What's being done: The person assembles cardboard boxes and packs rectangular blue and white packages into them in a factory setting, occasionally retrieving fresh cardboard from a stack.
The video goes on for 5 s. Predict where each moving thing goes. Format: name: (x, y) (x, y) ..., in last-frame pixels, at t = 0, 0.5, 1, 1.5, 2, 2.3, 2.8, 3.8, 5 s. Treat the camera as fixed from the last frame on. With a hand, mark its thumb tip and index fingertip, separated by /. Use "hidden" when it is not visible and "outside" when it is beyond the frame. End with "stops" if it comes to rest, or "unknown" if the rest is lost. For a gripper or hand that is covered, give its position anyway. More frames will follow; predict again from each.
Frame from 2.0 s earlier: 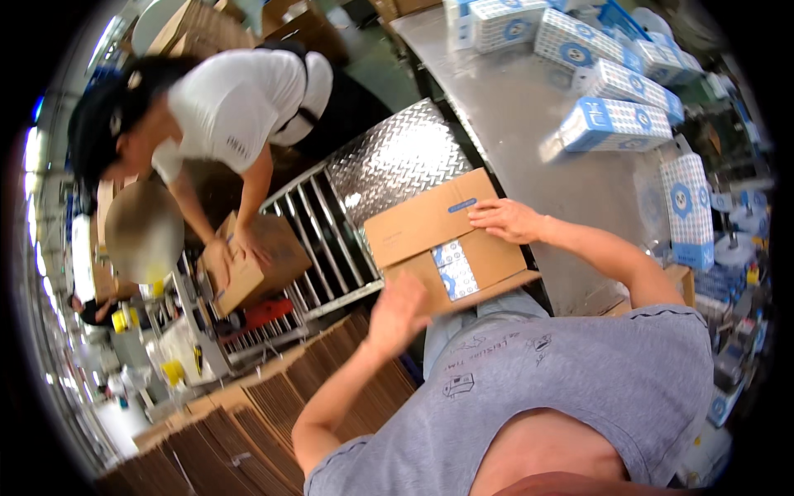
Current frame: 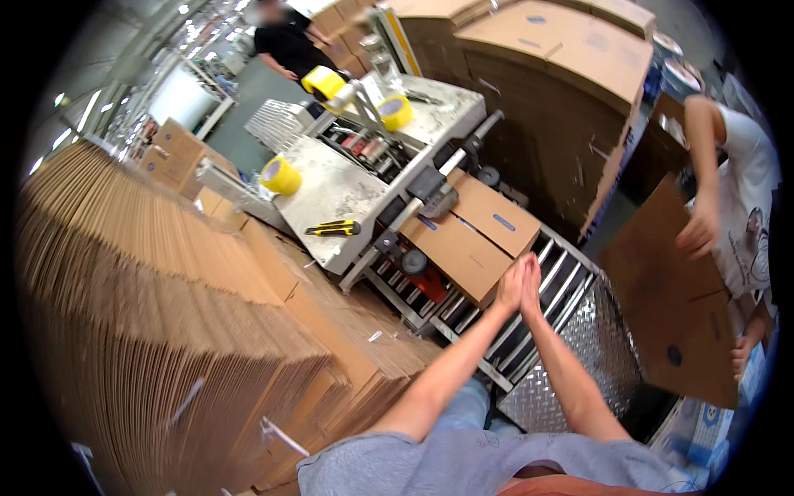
brown cardboard box: (469, 233) (464, 394) (464, 394) hidden hidden hidden hidden hidden hidden
brown cardboard box: hidden hidden hidden hidden (606, 436) (591, 427) (595, 424) (572, 425) (570, 433)
right hand: (525, 268)/(531, 259) (532, 373)/(531, 367) (518, 424)/(516, 418) unknown

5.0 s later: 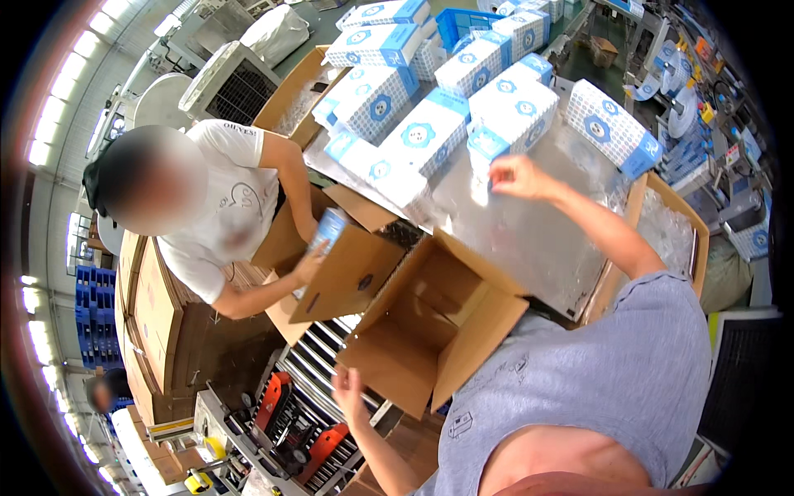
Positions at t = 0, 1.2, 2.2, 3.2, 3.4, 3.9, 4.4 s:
blue and white package: (424, 134) (489, 178) (465, 324) (463, 277) (463, 277) hidden hidden
blue and white package: (511, 124) (495, 137) (441, 309) (433, 302) (433, 302) (433, 302) hidden
blue and white package: (475, 64) (475, 64) (475, 64) (447, 177) (414, 148) (461, 318) (475, 338)
blue and white package: hidden hidden (481, 84) (445, 129) (433, 160) (423, 157) (418, 295)
left hand: (353, 372)/(344, 365) (468, 205)/(487, 162) (473, 343)/(454, 327) (436, 200)/(457, 171) (391, 234)/(386, 184) (468, 338)/(451, 317) (451, 328)/(433, 317)
right hand: (500, 190)/(484, 174) (503, 154)/(480, 111) (442, 312)/(436, 311) (458, 136)/(421, 120) (442, 178)/(401, 151) (449, 148)/(427, 122) (421, 295)/(399, 308)

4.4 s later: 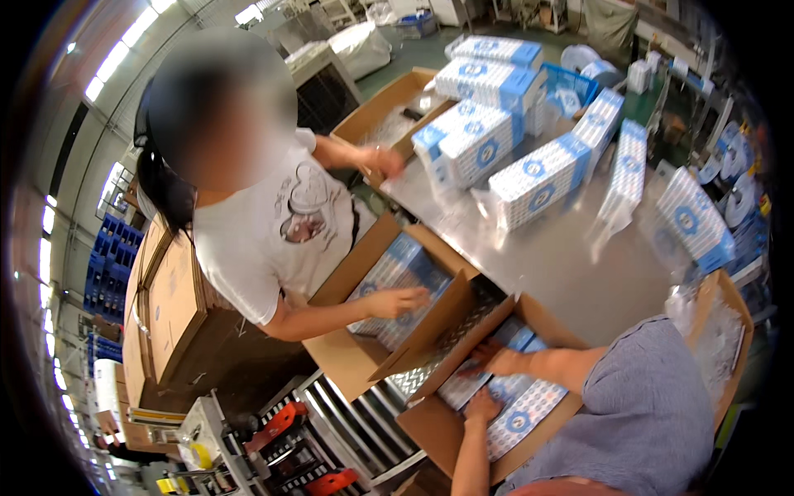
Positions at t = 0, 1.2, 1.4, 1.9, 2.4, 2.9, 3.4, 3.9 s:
blue and white package: (481, 145) (481, 145) (481, 145) (481, 145) (481, 145) (481, 145) (481, 145) (520, 193)
small clear plastic hook: hidden (619, 295) (624, 285) (635, 261) (543, 307) hidden hidden hidden
small clear plastic hook: hidden hidden hidden (672, 279) (570, 314) (491, 365) hidden hidden
small clear plastic hook: hidden hidden hidden hidden hidden hidden (627, 305) (523, 345)
left hand: (502, 401)/(484, 387) (580, 322)/(573, 320) (624, 310)/(619, 294) (637, 267)/(633, 259) (557, 314)/(545, 297) (463, 385)/(447, 365) (484, 372)/(485, 358) (532, 213)/(500, 180)
right hand: (482, 365)/(457, 376) (674, 292)/(671, 283) (676, 278)/(676, 276) (678, 288)/(676, 283) (577, 311)/(570, 308) (500, 356)/(493, 348) (627, 301)/(629, 288) (536, 344)/(525, 338)

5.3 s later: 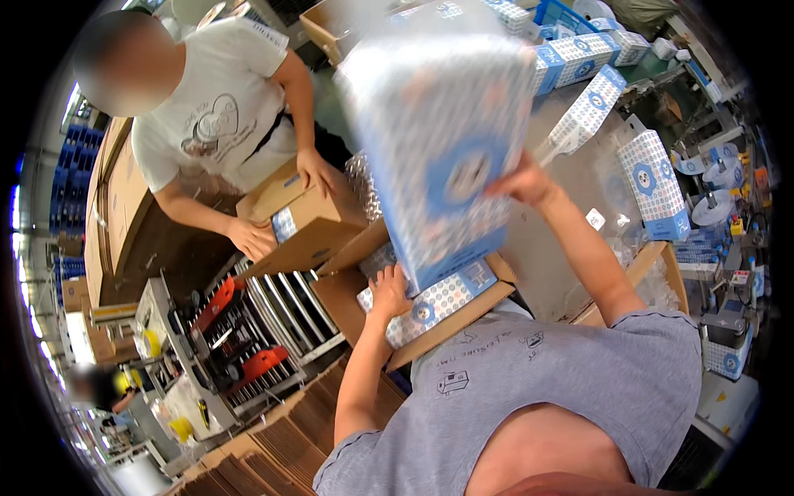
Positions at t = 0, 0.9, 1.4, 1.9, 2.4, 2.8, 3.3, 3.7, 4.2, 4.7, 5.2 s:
brown cardboard box: (416, 298) (407, 276) (400, 276) (402, 289) (383, 284) (313, 293) (227, 316) (216, 333) (202, 391) (202, 391) hidden
blue and white package: (440, 155) (391, 243) (391, 243) hidden hidden hidden hidden hidden hidden hidden hidden
blue and white package: hidden (459, 88) (529, 118) stops
left hand: (403, 302)/(401, 272) (337, 314)/(320, 300) (365, 287)/(343, 278) (386, 310)/(375, 294) (343, 299)/(325, 290) (280, 274)/(276, 260) (241, 317)/(222, 312) (230, 306)/(232, 296) outside/(137, 495) unknown
right hand: (486, 191)/(463, 147) (463, 88)/(441, 57) (459, 204)/(447, 202) (410, 270)/(394, 266) (409, 246)/(407, 232) (387, 271)/(399, 256) (262, 273)/(261, 256) (239, 292)/(243, 284) (363, 298)/(368, 296) (377, 347)/(374, 344) (366, 383)/(359, 381)

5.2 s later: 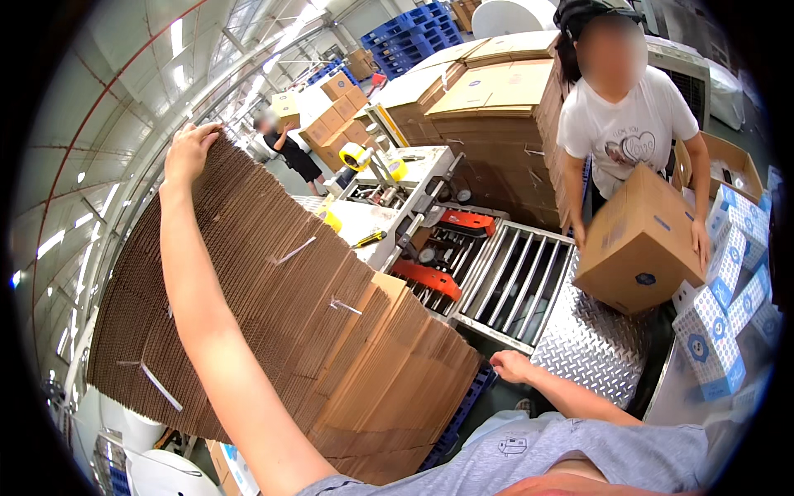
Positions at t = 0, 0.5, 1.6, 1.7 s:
flat brown cardboard box: hidden (137, 189) (602, 299) (602, 296)
left hand: (213, 134)/(215, 121) (118, 178)/(114, 171) (577, 256)/(559, 264) (575, 254)/(558, 263)
right hand: (497, 370)/(493, 364) (542, 322)/(539, 317) (643, 306)/(638, 279) (641, 311)/(636, 284)

